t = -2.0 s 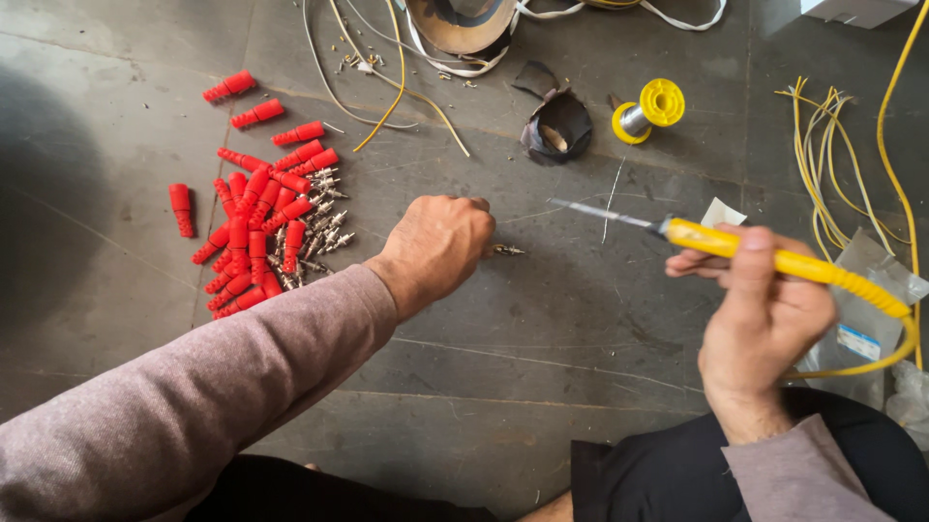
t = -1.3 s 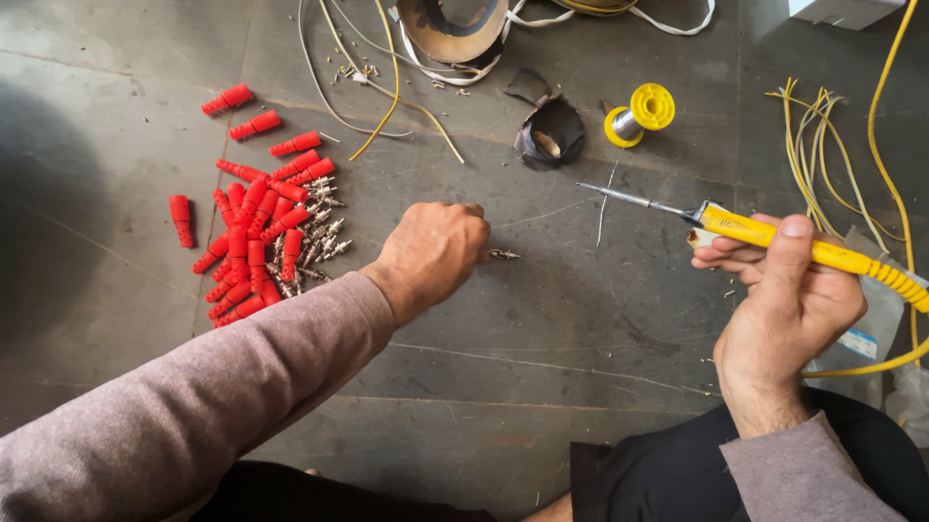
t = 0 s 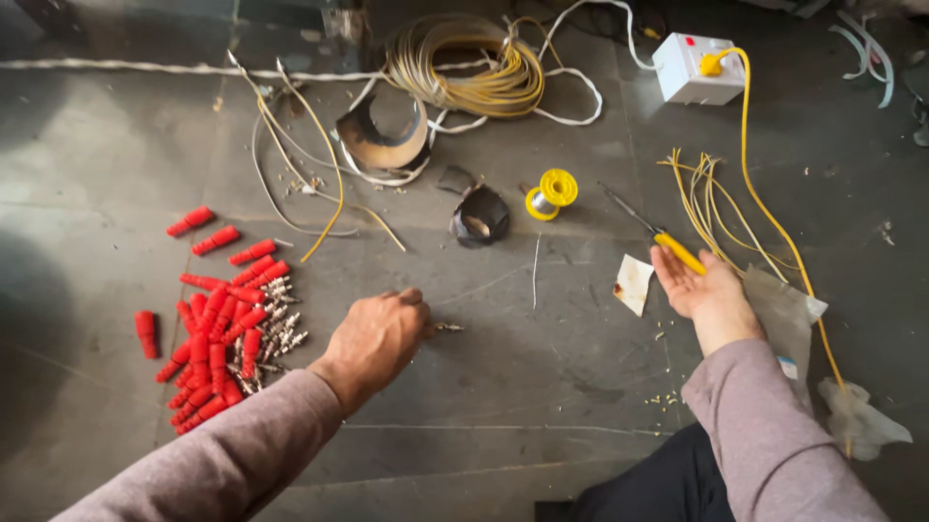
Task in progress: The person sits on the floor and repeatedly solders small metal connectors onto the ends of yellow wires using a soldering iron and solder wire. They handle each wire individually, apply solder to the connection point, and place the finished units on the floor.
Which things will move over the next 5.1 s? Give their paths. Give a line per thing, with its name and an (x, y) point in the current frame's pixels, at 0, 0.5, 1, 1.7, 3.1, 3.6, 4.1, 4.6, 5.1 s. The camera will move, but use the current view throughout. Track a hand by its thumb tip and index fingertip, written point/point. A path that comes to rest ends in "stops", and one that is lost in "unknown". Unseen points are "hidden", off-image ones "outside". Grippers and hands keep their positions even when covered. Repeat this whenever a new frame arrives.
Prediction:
yellow wire with soldered connector: (438, 328) (419, 324) (502, 285) (504, 282) (274, 72) stops
yellow and white wire piece: hidden hidden hidden hidden hidden hidden (729, 235) (714, 174) (513, 294)
left hand: (426, 332)/(416, 329) (402, 329)/(399, 328) (526, 325)/(516, 326) (532, 324)/(525, 315) (221, 62)/(246, 110) (324, 242)/(339, 252) (352, 251)/(364, 261) (522, 297)/(519, 278) (500, 290)/(521, 284)
right hand: (704, 235)/(662, 230) (748, 237)/(714, 235) (720, 270)/(690, 275) (629, 277)/(599, 285) (721, 251)/(720, 244) (700, 236)/(708, 232) (757, 212)/(759, 215) (715, 267)/(718, 271) (493, 430)/(506, 427)

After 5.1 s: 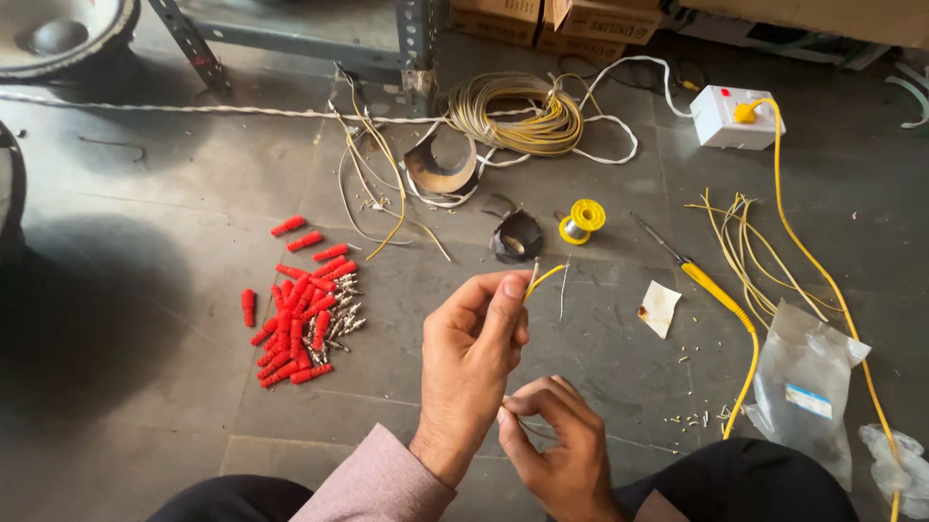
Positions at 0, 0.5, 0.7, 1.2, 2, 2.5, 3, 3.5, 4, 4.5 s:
yellow and white wire piece: (528, 293) (542, 286) (540, 287) (505, 238) (261, 209) (264, 175) (422, 338) (503, 347) (539, 347) (543, 355)
small metal connector: hidden hidden hidden hidden hidden (351, 331) (534, 329) (568, 337) (572, 355) (575, 360)
left hand: (514, 283)/(534, 284) (541, 300)/(543, 293) (539, 299)/(540, 294) (489, 264)/(491, 250) (289, 174)/(286, 169) (242, 174)/(255, 181) (478, 276)/(478, 276) (531, 327)/(525, 324) (538, 351)/(523, 351) (544, 354)/(529, 358)
right hand: (506, 413)/(516, 410) (506, 421)/(514, 417) (502, 423)/(510, 419) (495, 408)/(491, 383) (404, 339)/(401, 326) (345, 332)/(347, 319) (543, 344)/(537, 329) (583, 350)/(577, 343) (584, 367)/(581, 351) (588, 369)/(579, 352)

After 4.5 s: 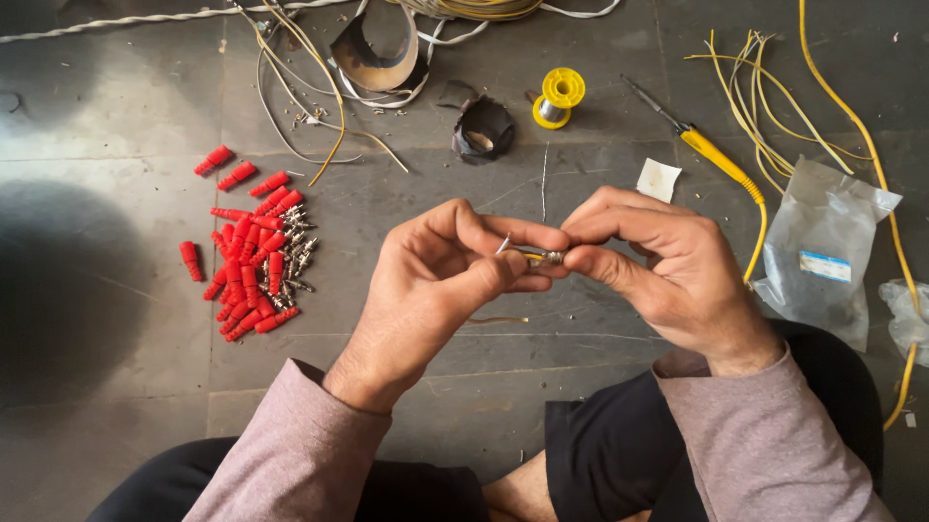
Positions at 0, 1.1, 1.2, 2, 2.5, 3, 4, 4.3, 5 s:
yellow soldering iron: (698, 144) (698, 144) (698, 144) (698, 144) (698, 144) (698, 144) (698, 141) (752, 122) (677, 181)
yellow and white wire piece: (511, 257) (525, 257) (525, 257) (522, 256) (516, 248) (503, 231) (474, 216) (475, 211) (482, 194)
small metal connector: (552, 257) (560, 254) (561, 256) (558, 252) (548, 245) (536, 228) (505, 211) (510, 204) (509, 191)
left hand: (513, 255)/(495, 262) (522, 259)/(500, 264) (520, 260)/(498, 268) (516, 267)/(503, 266) (504, 258)/(491, 262) (495, 240)/(485, 245) (468, 226)/(455, 228) (469, 222)/(465, 221) (477, 204)/(462, 208)
right hand: (568, 264)/(558, 246) (582, 259)/(567, 243) (581, 259)/(566, 242) (642, 199)/(612, 197) (792, 141)/(757, 145) (786, 147)/(761, 155) (719, 129)/(689, 133) (791, 95)/(750, 105) (719, 146)/(689, 176)

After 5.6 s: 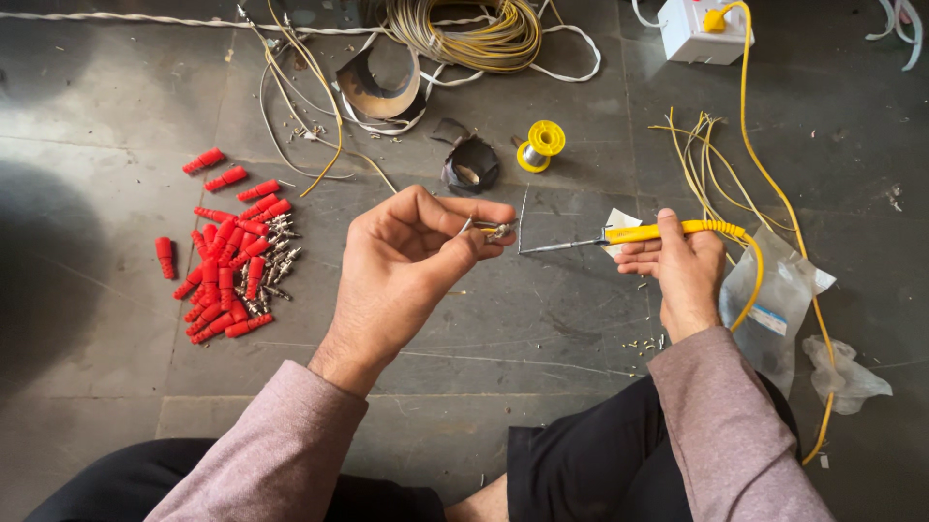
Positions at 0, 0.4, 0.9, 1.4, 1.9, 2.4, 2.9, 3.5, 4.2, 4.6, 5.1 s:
yellow soldering iron: (631, 233) (630, 232) (631, 230) (631, 233) (678, 233) (700, 241) (704, 243) (695, 245) stops
yellow and white wire piece: (476, 229) (477, 230) (477, 231) (476, 232) (459, 222) (474, 221) stops
small metal connector: (501, 231) (502, 231) (503, 231) (503, 232) (479, 221) (496, 222) stops
left hand: (469, 237)/(457, 239) (470, 238)/(458, 240) (470, 238)/(458, 240) (470, 238)/(458, 240) (457, 220)/(448, 224) (467, 224)/(460, 227) (479, 229)/(466, 230) stops
right hand: (669, 209)/(645, 231) (667, 208)/(642, 230) (668, 207)/(644, 226) (669, 208)/(647, 229) (711, 216)/(684, 232) (754, 227)/(714, 243) (788, 245)/(734, 256) (789, 251)/(738, 263) (789, 255)/(743, 263) (793, 258)/(749, 263) (794, 262)/(750, 263)

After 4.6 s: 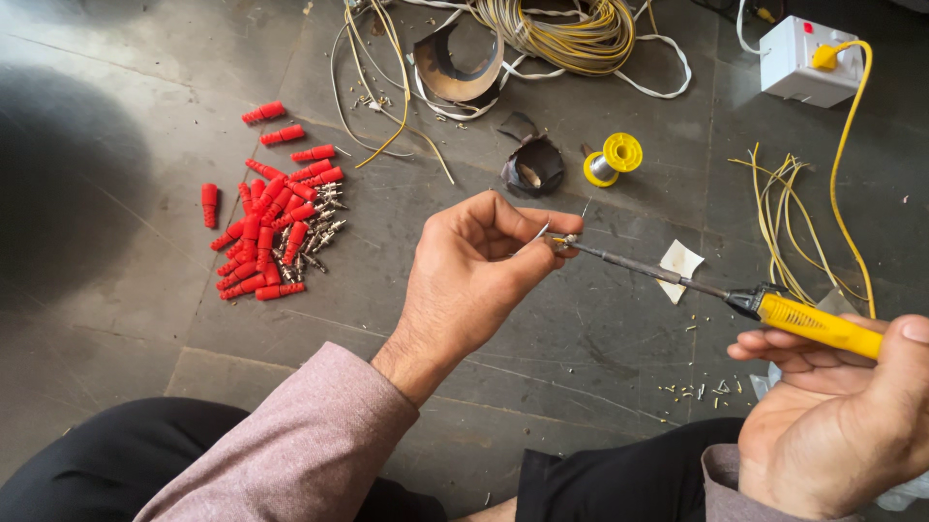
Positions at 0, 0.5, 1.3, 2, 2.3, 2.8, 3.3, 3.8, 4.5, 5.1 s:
yellow soldering iron: (794, 316) (792, 319) (781, 326) (779, 327) (783, 332) (884, 311) (857, 310) (840, 305) (824, 311) (760, 251)
yellow and white wire piece: (544, 238) (546, 238) (537, 243) (537, 244) (537, 245) (546, 245) (575, 284) (562, 277) (600, 330) (442, 299)
small metal connector: (568, 241) (568, 240) (560, 246) (561, 246) (563, 248) (585, 247) (621, 289) (616, 287) (646, 331) (511, 255)
left hand: (546, 247)/(533, 245) (544, 245)/(532, 243) (532, 249)/(522, 249) (533, 249)/(524, 250) (533, 249)/(524, 250) (542, 245)/(528, 251) (566, 287)/(539, 290) (562, 279)/(541, 285) (577, 335)/(548, 318) (494, 255)/(488, 244)
right hand: (902, 350)/(842, 342) (903, 354)/(842, 342) (894, 364)/(834, 351) (892, 364)/(834, 353) (897, 379)/(837, 358) outside/(860, 353) outside/(845, 335) (914, 349)/(835, 321) (889, 348)/(819, 327) (789, 293)/(783, 271)

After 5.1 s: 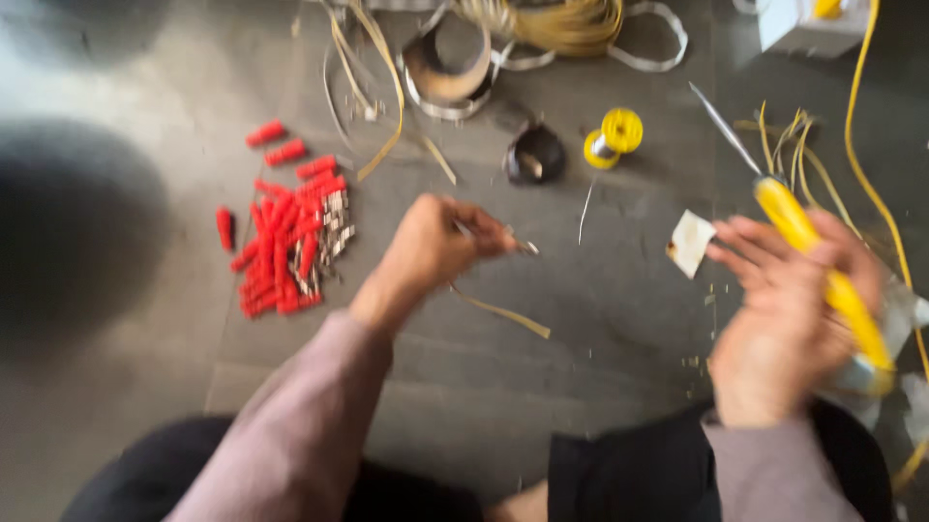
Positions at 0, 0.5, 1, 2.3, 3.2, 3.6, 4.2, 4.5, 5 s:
yellow soldering iron: (784, 213) (530, 213) (517, 216) (512, 220) (511, 223) (650, 202) (755, 236) (729, 243) (713, 242)
yellow and white wire piece: (462, 296) (435, 324) (435, 321) (413, 351) (421, 367) (420, 367) (411, 365) stops
small metal connector: (525, 245) (495, 255) (497, 256) stops
left hand: (509, 246)/(501, 236) (480, 256)/(473, 239) (482, 255)/(477, 248) (478, 270)/(470, 264) (471, 270)/(469, 261) (473, 272)/(468, 263) (465, 275)/(463, 265) stops
right hand: (818, 254)/(811, 232) (509, 267)/(516, 228) (505, 267)/(503, 232) (503, 268)/(499, 239) (501, 268)/(496, 239) (684, 235)/(679, 211) (812, 227)/(767, 242) (775, 225)/(737, 242) (753, 226)/(716, 240)

